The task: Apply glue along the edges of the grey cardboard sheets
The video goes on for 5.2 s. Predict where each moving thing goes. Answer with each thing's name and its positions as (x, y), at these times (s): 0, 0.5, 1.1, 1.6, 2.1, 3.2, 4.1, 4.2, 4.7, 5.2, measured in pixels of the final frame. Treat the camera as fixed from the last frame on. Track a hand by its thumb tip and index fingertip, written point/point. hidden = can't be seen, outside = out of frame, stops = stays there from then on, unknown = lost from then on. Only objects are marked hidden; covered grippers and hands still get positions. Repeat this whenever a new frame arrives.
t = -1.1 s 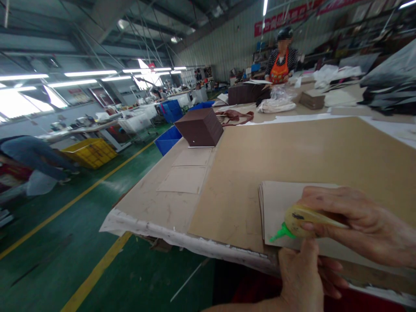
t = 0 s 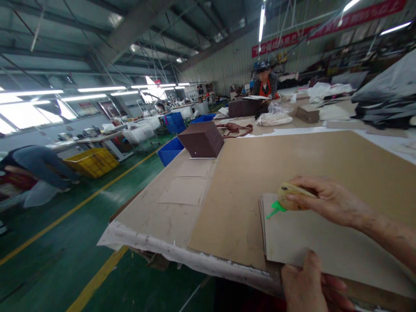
glue bottle with green nozzle: (291, 197) (288, 184) (302, 182) (368, 188) (341, 185) hidden (413, 205) outside outside outside
left hand: (308, 248)/(341, 289) (305, 248)/(335, 285) (304, 244)/(336, 285) (306, 246)/(334, 284) (307, 246)/(332, 285) (310, 246)/(333, 285) (311, 247)/(332, 283) (311, 247)/(331, 283) (318, 249)/(328, 275) (317, 250)/(322, 273)
right hand: (287, 196)/(283, 195) (286, 182)/(284, 181) (298, 180)/(296, 179) (362, 184)/(357, 181) (336, 182)/(333, 182) unknown

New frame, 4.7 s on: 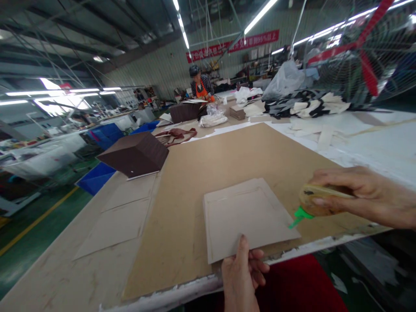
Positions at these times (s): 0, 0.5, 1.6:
glue bottle with green nozzle: (317, 199) (309, 190) (333, 205)
right hand: (310, 201)/(303, 198) (309, 194)/(301, 189) (340, 211)/(329, 203)

